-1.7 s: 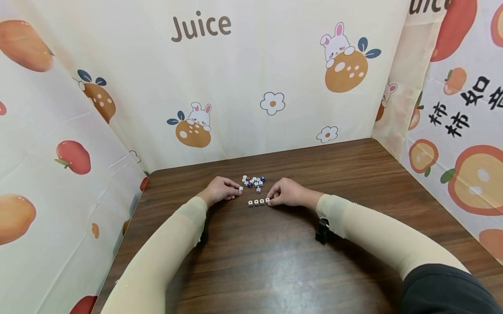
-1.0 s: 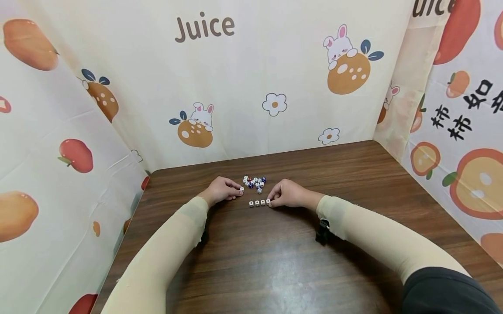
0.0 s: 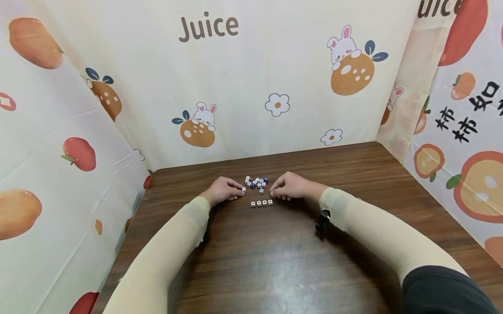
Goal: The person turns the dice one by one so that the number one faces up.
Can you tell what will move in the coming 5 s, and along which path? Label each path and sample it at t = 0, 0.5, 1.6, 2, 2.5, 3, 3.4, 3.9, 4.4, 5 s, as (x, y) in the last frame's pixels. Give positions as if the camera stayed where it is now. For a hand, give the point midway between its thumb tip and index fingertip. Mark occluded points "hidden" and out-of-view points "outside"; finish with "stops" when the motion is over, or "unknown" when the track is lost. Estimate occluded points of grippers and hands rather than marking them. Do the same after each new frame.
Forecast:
blue die: (266, 181) (266, 181) (267, 180) (267, 181) (268, 181) (269, 180) (273, 182) (277, 192) (276, 201) (275, 202)
right hand: (271, 195) (270, 182) (271, 180) (267, 184) (268, 184) (269, 184) (273, 186) (277, 196) (277, 205) (277, 207)

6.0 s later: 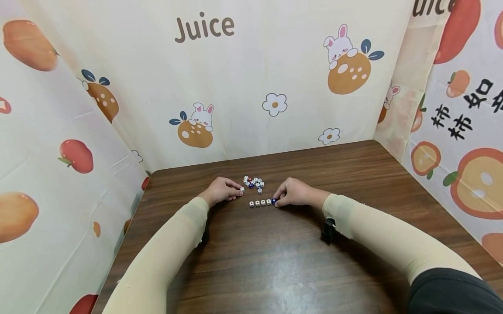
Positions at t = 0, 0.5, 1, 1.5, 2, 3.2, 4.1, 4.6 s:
right hand: (275, 205) (279, 200) (269, 185) (262, 186) (265, 186) (265, 189) (266, 187) (273, 188)

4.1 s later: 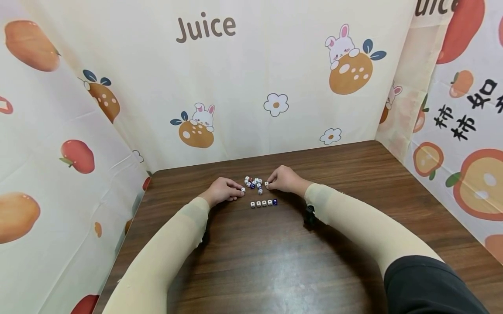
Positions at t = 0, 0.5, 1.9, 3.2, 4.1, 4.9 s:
white die: (266, 184) (272, 184) (280, 201) stops
right hand: (268, 187) (274, 188) (283, 206) (283, 206) (279, 193) (263, 181)

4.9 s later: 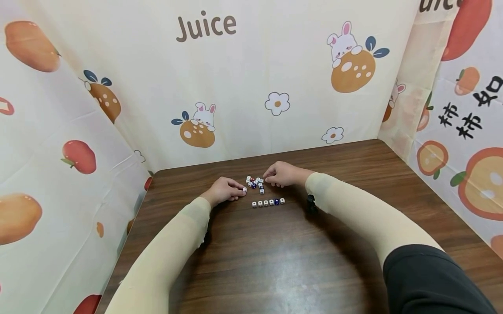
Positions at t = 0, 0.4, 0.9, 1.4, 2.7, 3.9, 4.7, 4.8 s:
white die: (262, 181) (261, 180) (262, 180) (261, 180) (261, 181) (274, 180) (287, 193) (288, 196)
right hand: (265, 181) (263, 183) (262, 181) (264, 183) (263, 185) (276, 184) (290, 198) (291, 200)

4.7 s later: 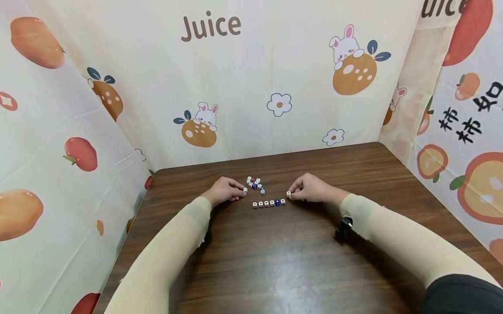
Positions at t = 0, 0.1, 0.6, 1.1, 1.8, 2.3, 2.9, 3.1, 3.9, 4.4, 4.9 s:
right hand: (291, 198) (292, 201) (291, 205) (291, 205) (291, 205) (288, 194) (271, 192) (268, 191) (268, 192) (268, 192) (273, 193)

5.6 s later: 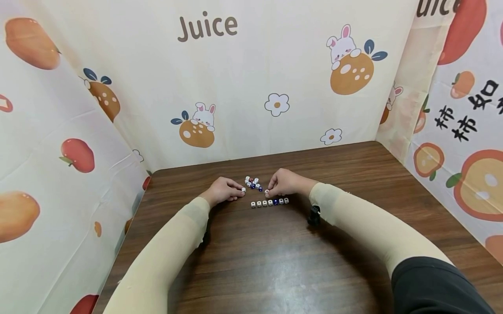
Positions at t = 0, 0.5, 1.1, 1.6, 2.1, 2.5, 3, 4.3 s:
white die: (266, 192) (267, 190) (268, 190) (274, 187) (287, 188) (290, 195) stops
right hand: (269, 196) (269, 195) (269, 195) (275, 192) (288, 193) (293, 200) stops

